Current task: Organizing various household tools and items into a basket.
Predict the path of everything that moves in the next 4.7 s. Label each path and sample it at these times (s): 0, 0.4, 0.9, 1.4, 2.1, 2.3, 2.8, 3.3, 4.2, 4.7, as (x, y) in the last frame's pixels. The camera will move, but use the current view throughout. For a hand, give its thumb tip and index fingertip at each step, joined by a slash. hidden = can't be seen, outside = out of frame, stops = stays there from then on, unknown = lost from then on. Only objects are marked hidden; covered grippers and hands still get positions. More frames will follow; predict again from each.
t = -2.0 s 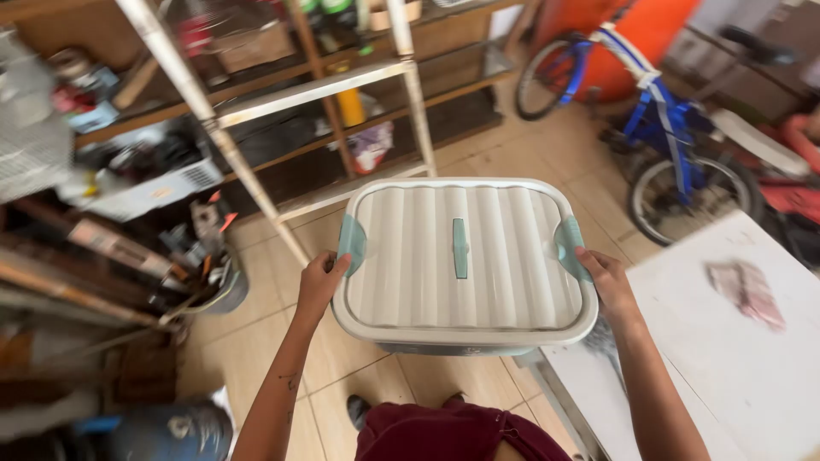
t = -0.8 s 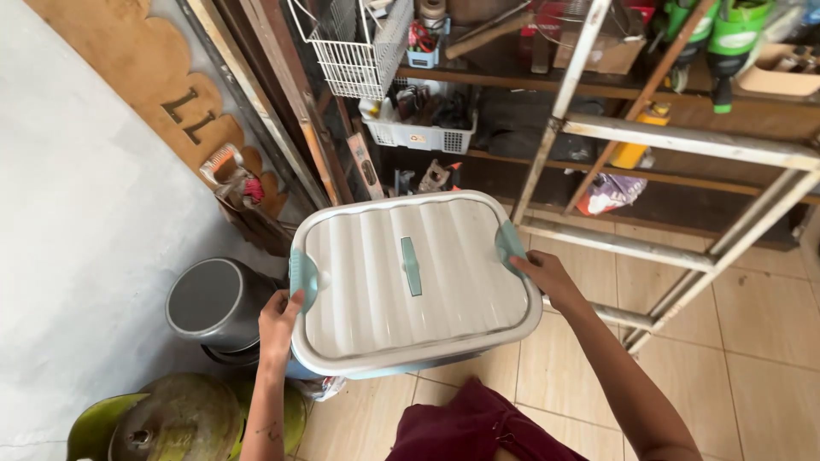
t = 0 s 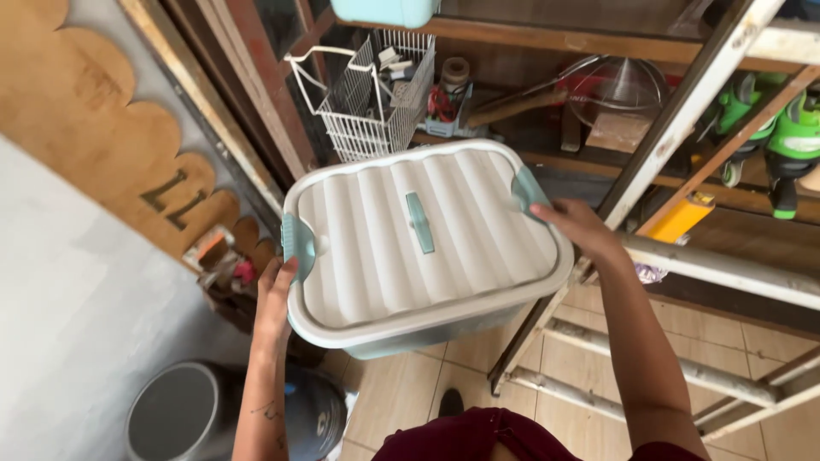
light blue storage box with white lid: (425, 246) (442, 150) (473, 32) outside outside outside outside outside outside outside
left hand: (292, 258)/(302, 263) (310, 161)/(318, 161) (332, 42)/(336, 43) (367, 3)/(375, 11) outside outside outside outside outside outside
right hand: (531, 210)/(542, 213) (569, 107)/(566, 106) outside outside outside outside (421, 99)/(479, 87) (446, 100)/(515, 71) (538, 45)/outside (555, 28)/outside

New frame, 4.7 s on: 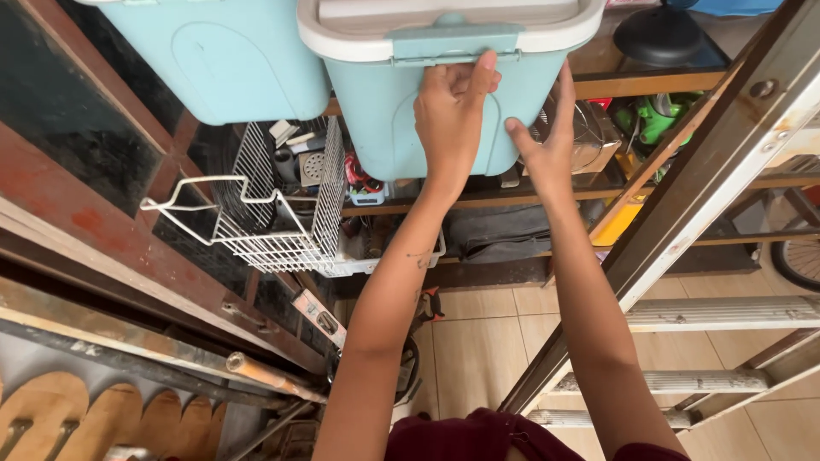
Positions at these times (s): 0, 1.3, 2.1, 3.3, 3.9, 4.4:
light blue storage box with white lid: (446, 67) (468, 47) (478, 37) (413, 99) stops
left hand: (493, 56)/(480, 76) (501, 15)/(490, 29) (353, 92)/(307, 23) (391, 191)/(380, 148) (400, 315)/(394, 292) (394, 365)/(395, 357)
right hand: (509, 126)/(562, 63) (494, 84)/(561, 33) (504, 73)/(574, 23) (501, 166)/(529, 129) (521, 300)/(515, 283) (505, 328)/(510, 336)

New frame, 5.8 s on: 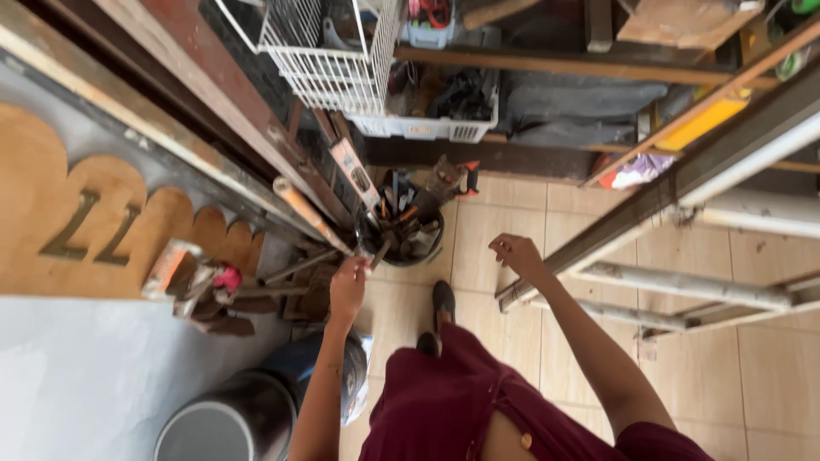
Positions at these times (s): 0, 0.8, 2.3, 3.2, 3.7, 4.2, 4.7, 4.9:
dark gray bag with handle: (583, 109) (583, 109) (542, 118) (528, 97) (528, 105) (525, 98) (515, 96) (509, 104)
left hand: (361, 267)/(366, 259) (343, 233)/(347, 230) (365, 222)/(368, 217) (367, 221)/(369, 218) (373, 222)/(375, 218) (374, 223)/(376, 220) (370, 228)/(372, 225) (370, 229)/(372, 226)
right hand: (491, 244)/(492, 249) (441, 174)/(441, 177) (482, 135)/(494, 126) (472, 110)/(470, 99) (480, 131)/(476, 113) (478, 134)/(472, 109) (473, 118)/(470, 93) (484, 101)/(494, 88)

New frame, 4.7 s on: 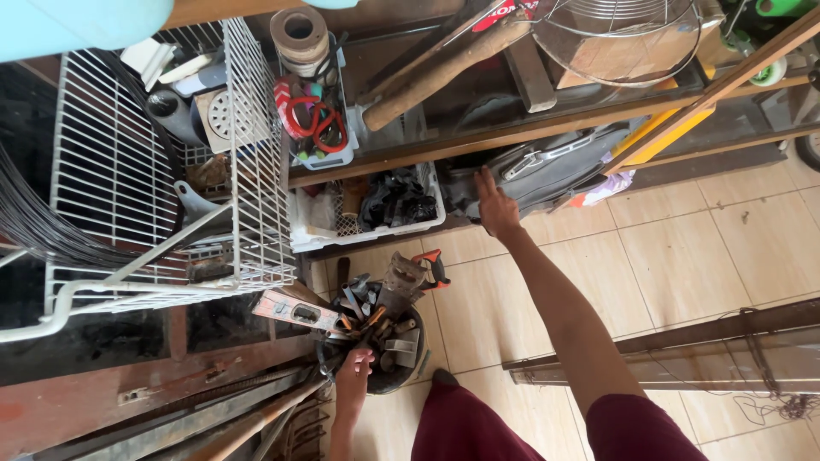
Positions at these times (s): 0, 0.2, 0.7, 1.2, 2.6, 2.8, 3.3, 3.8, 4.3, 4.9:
dark gray bag with handle: (536, 170) (526, 174) (512, 177) (519, 180) (547, 237) (550, 281) (505, 360) (487, 421) outside outside
left hand: (368, 357)/(370, 349) (367, 358)/(369, 350) (366, 364)/(367, 357) (373, 365)/(373, 357) (377, 379)/(380, 367) (388, 382)/(390, 374) (423, 371)/(403, 342) (399, 353)/(389, 338) (426, 434)/(419, 406) outside
right hand: (484, 201)/(478, 171) (496, 175)/(508, 160) (513, 149)/(519, 139) (515, 154)/(539, 152) (582, 200)/(582, 214) (572, 239)/(572, 259) (507, 317)/(513, 336) (500, 393)/(507, 412) outside outside

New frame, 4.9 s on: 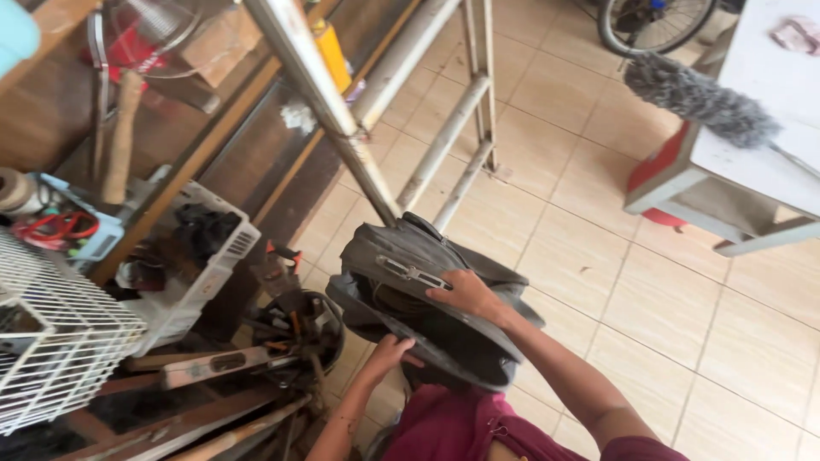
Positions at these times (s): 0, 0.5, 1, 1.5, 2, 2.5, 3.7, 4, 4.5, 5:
dark gray bag with handle: (429, 305) (547, 288) (627, 262) (724, 224) outside outside outside outside stops
left hand: (413, 337)/(421, 341) (533, 306)/(540, 309) (603, 272)/(604, 277) (716, 218)/(702, 237) outside outside outside (797, 26)/(790, 23) (634, 109)/(626, 104) (524, 226)/(516, 217)
right hand: (428, 293)/(444, 291) (568, 274)/(584, 273) (673, 247)/(684, 246) (810, 194)/(815, 193) outside outside outside outside (785, 11)/(762, 2) (596, 131)/(580, 130)

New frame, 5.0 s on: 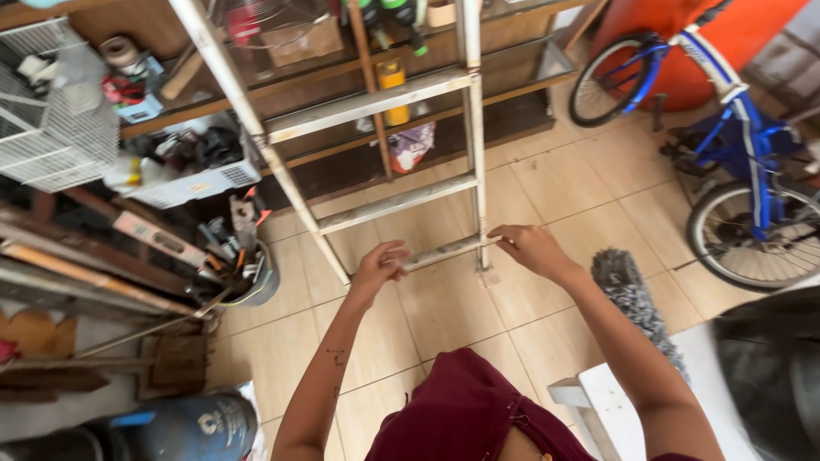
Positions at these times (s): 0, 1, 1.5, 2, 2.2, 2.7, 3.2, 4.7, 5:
left hand: (399, 255)/(404, 248) (279, 246)/(284, 235) (262, 242)/(266, 230) (225, 246)/(230, 234) (202, 247)/(205, 235) (86, 245)/(93, 235) (12, 234)/(24, 225) (79, 208)/(84, 206) (84, 200)/(89, 200)
right hand: (498, 242)/(492, 234) (398, 206)/(394, 201) (397, 194)/(392, 191) (373, 177)/(367, 175) (349, 175)/(343, 174) (237, 175)/(233, 173) (175, 170)/(173, 170) (184, 175)/(183, 178) (196, 187)/(195, 187)

